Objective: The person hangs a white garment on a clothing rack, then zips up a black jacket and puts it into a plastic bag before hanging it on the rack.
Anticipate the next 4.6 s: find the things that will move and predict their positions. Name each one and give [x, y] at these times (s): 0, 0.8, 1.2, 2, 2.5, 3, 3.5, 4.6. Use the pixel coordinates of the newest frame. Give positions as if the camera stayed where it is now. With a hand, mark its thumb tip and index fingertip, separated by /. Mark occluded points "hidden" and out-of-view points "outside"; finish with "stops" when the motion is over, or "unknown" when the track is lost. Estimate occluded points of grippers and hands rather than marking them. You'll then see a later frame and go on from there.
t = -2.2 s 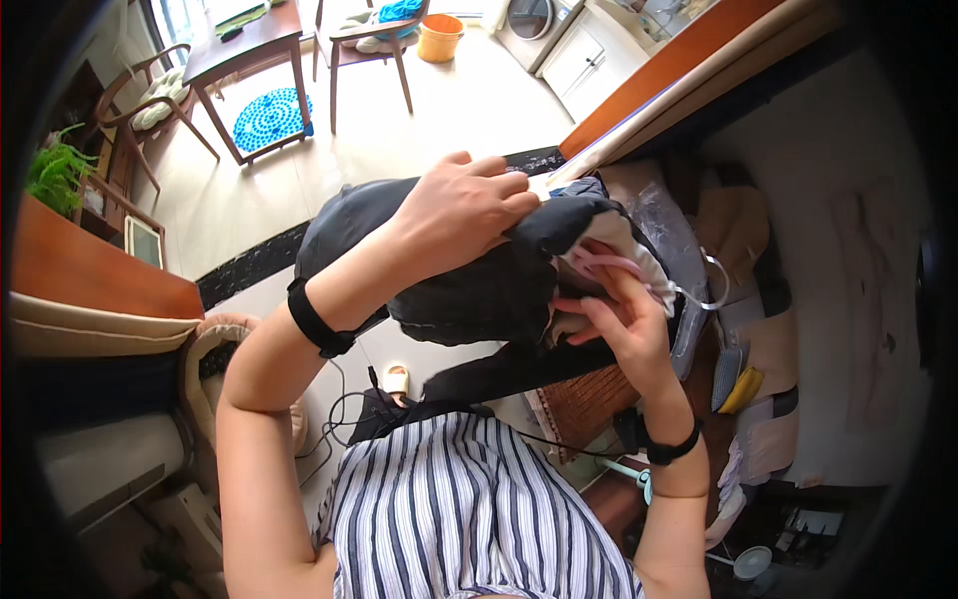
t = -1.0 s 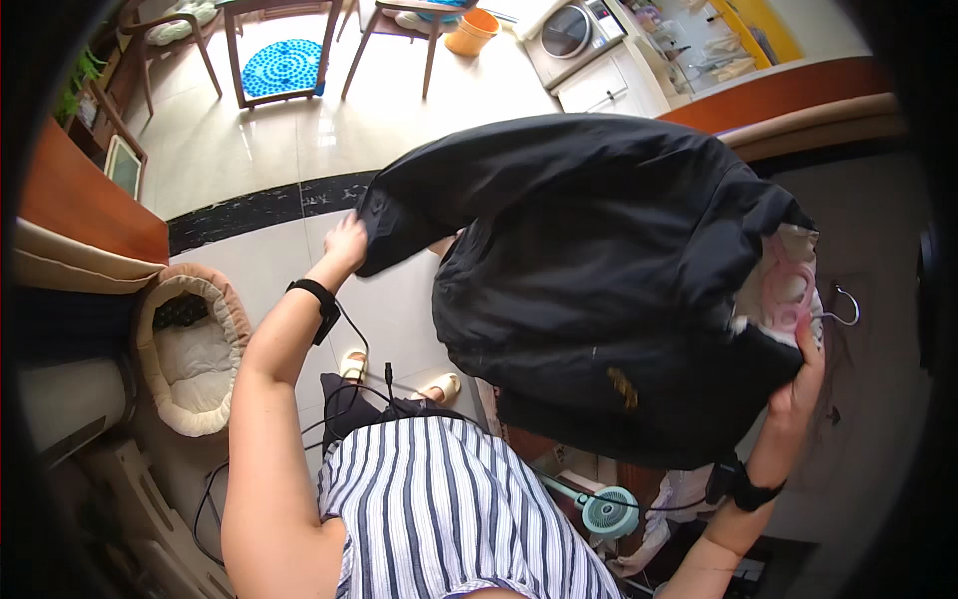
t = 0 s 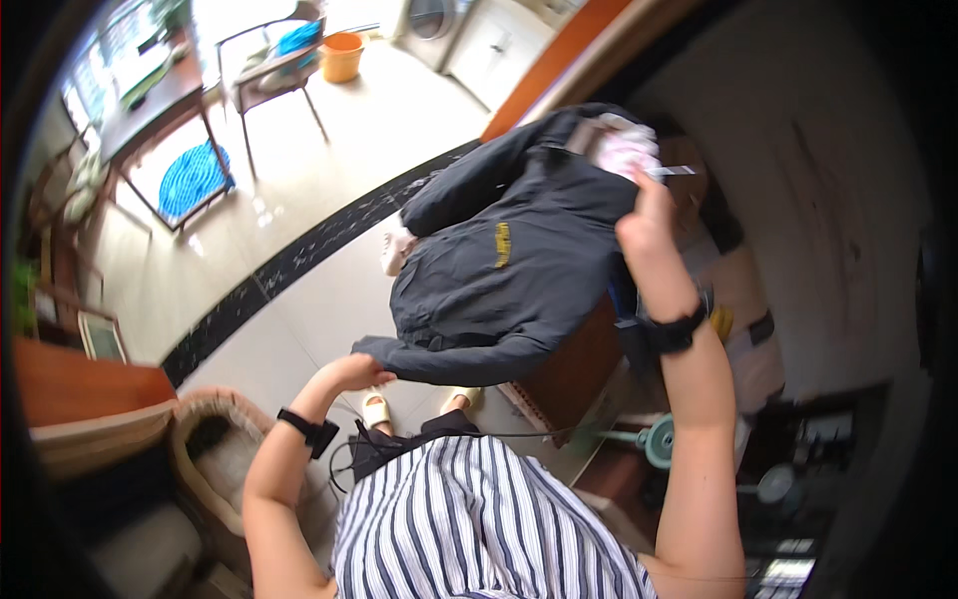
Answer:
black jacket: [506, 255] [493, 209] [500, 263] [472, 284] stops
pink clothes hanger: [635, 157] [647, 249] [604, 313] [559, 362] [559, 362] hidden hidden hidden
clear plastic garment bag: [590, 200] [590, 200] [590, 200] [590, 200] [576, 225] [628, 211] [649, 230] [670, 222]
left hand: [398, 381]/[392, 378] [486, 282]/[482, 263] [461, 330]/[461, 312] [560, 240]/[562, 237] [543, 245]/[544, 238] [574, 248]/[576, 248] [594, 227]/[590, 214] [634, 252]/[638, 258]
right hand: [635, 163]/[635, 161] [657, 259]/[648, 253] [606, 316]/[602, 316] [531, 382]/[525, 385] [517, 376]/[512, 380] [580, 303]/[569, 304] [628, 282]/[623, 264] [657, 248]/[662, 241]

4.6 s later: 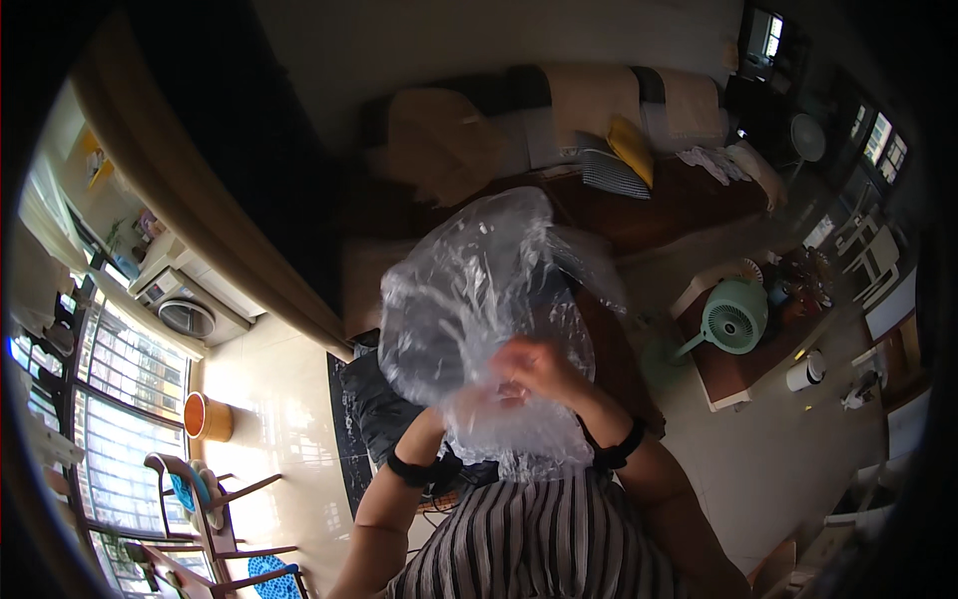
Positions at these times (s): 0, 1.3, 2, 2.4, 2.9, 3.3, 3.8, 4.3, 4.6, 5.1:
black jacket: [382, 412] [382, 412] [382, 412] [382, 412] [382, 412] [382, 412] [500, 403] [495, 403] [503, 405] [519, 405]
pink clothes hanger: hidden hidden hidden hidden hidden hidden [569, 394] [565, 397] [591, 400] [605, 406]
clear plastic garment bag: [479, 322] [501, 312] [484, 298] [504, 324] [558, 290] [554, 308] [533, 304] [524, 307] [492, 314] [479, 312]
left hand: [499, 399]/[510, 377] [341, 261]/[347, 275] [356, 318]/[330, 320] [413, 353]/[409, 345] [351, 329]/[324, 320] [499, 381]/[486, 345] [476, 313]/[468, 304] [457, 369]/[459, 362] [384, 311]/[390, 308] [437, 426]/[425, 392]
right hand: [508, 365]/[502, 346] [618, 228]/[630, 230] [570, 425]/[596, 393] [583, 410]/[581, 409] [603, 346]/[614, 343] [556, 400]/[563, 398] [554, 399]/[564, 401] [559, 401]/[568, 402] [592, 409]/[603, 403] [601, 409]/[621, 392]

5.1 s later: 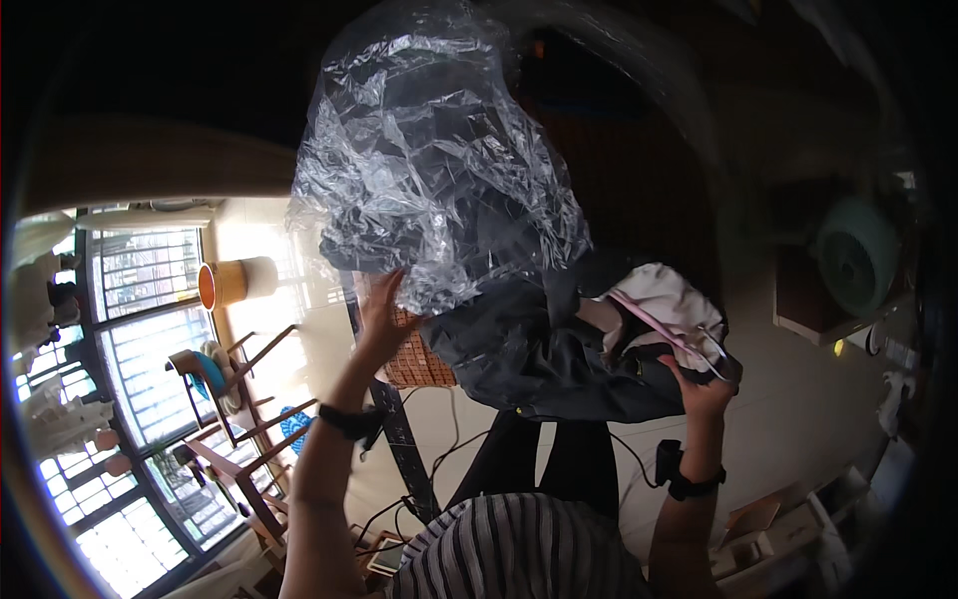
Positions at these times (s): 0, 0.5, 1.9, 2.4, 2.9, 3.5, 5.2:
black jacket: [524, 332] [520, 283] [483, 293] [511, 330] [507, 330] [503, 330] [499, 316]
pink clothes hanger: [666, 332] [604, 352] [512, 234] [511, 254] [509, 253] [506, 251] [524, 271]
clear plastic garment bag: [434, 165] [433, 129] [494, 244] [487, 240] [507, 252] [494, 273] [532, 279]
left hand: [417, 312]/[396, 264] [396, 158]/[396, 153] [519, 407]/[529, 385] [499, 246]/[509, 235] [606, 390]/[616, 394] [514, 309]/[516, 246] [458, 276]/[443, 247]
right hand: [660, 354]/[698, 335] [609, 363]/[639, 345] [546, 258]/[550, 216] [529, 279]/[522, 238] unknown

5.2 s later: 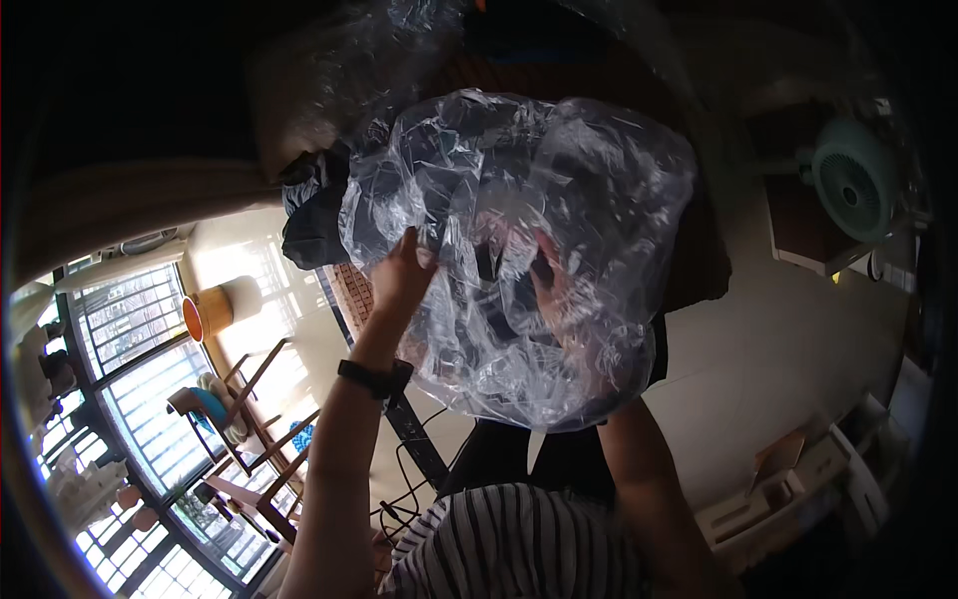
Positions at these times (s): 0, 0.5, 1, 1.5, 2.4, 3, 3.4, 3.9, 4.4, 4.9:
black jacket: [486, 292] [489, 289] [511, 310] [513, 311] [502, 298] [503, 308] [447, 224] [437, 235] [457, 219] [458, 225]
pink clothes hanger: [501, 240] [505, 267] [505, 261] [485, 255] [484, 242] [482, 253] [506, 269] [491, 262] [489, 261] [504, 254]
clear plastic garment bag: [516, 247] [502, 238] [494, 227] [497, 229] [489, 261] [489, 272] [483, 270] [482, 281] [482, 272] [487, 275]
left hand: [434, 256]/[413, 227] [410, 250]/[406, 224] [489, 265]/[515, 234] [500, 291]/[522, 273] [470, 329]/[457, 292] [504, 271]/[481, 194] [494, 291]/[504, 277] [513, 324]/[509, 317] [606, 368]/[646, 344] [501, 338]/[499, 305]
right hand: [537, 273]/[555, 222] [594, 250]/[538, 240] [545, 281]/[542, 249] [559, 254]/[537, 234] [544, 264]/[551, 211] [562, 292]/[567, 237] [556, 298]/[560, 244] [535, 295]/[537, 240] [503, 259]/[505, 210] [538, 261]/[534, 207]

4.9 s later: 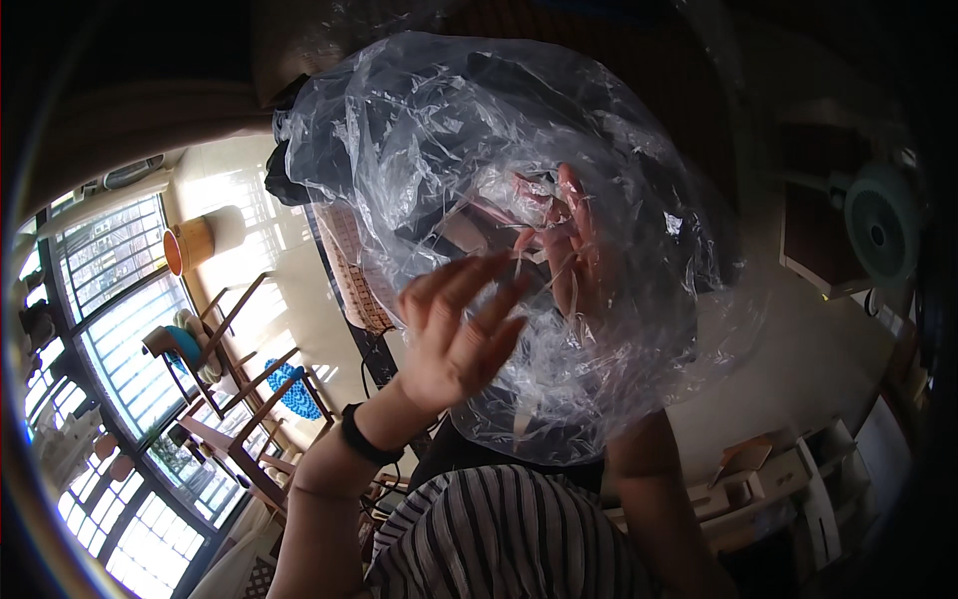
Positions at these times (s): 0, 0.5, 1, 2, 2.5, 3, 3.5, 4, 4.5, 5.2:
black jacket: [486, 165] [484, 164] [486, 159] [493, 145] [506, 148] [513, 152] [515, 158] [517, 158] [531, 171] [606, 287]
pink clothes hanger: [539, 210] [546, 220] [556, 208] [536, 228] [531, 234] [533, 215] [527, 216] [537, 223] [535, 246] [510, 289]
clear plastic garment bag: [516, 232] [516, 232] [528, 228] [522, 252] [520, 254] [528, 256] [523, 261] [525, 261] [537, 268] [564, 290]
left hand: [519, 310]/[531, 275] [499, 297]/[517, 270] [570, 346]/[580, 286] [541, 291]/[542, 224] [508, 249]/[490, 215] [560, 275]/[527, 223] [550, 258]/[577, 243] [538, 244]/[544, 204] [526, 250]/[539, 229] [463, 326]/[444, 358]
right hand: [581, 225]/[583, 160] [607, 222]/[600, 153] [588, 215]/[573, 151] [531, 232]/[503, 186] [564, 241]/[533, 197] [578, 217]/[568, 191] [575, 226]/[564, 199] [581, 245]/[571, 218] [587, 267]/[577, 238] [701, 338]/[693, 305]

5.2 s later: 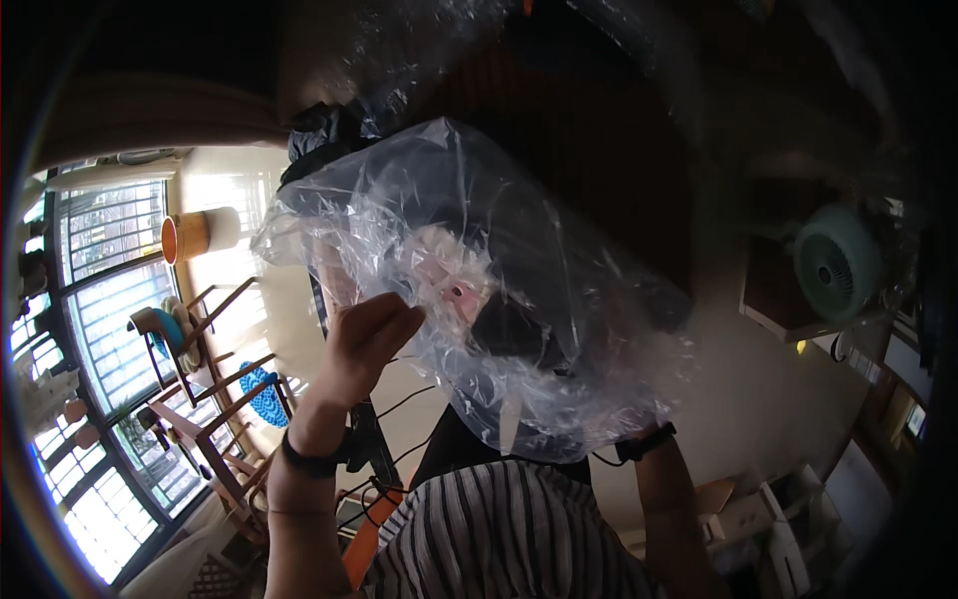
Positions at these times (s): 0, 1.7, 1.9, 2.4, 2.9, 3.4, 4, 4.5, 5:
black jacket: [516, 292] [290, 596] [281, 591] [264, 541] [264, 587] [272, 591] [281, 518] [121, 410] [80, 340]
pink clothes hanger: [449, 288] [233, 595] [228, 597] outside hidden outside hidden hidden hidden
clear plastic garment bag: [486, 292] [241, 581] [235, 578] [256, 570] outside outside [297, 514] [106, 400] [77, 369]
left hand: [415, 308]/[400, 330] outside/[166, 593] outside/[168, 597] [180, 401]/[178, 386] [240, 389]/[276, 380] [147, 330]/[146, 326] [353, 296]/[360, 302] [336, 310]/[352, 302] [313, 350]/[314, 333]
right hand: [599, 340]/[594, 315] [177, 589]/[164, 568] outside/[176, 590] unknown

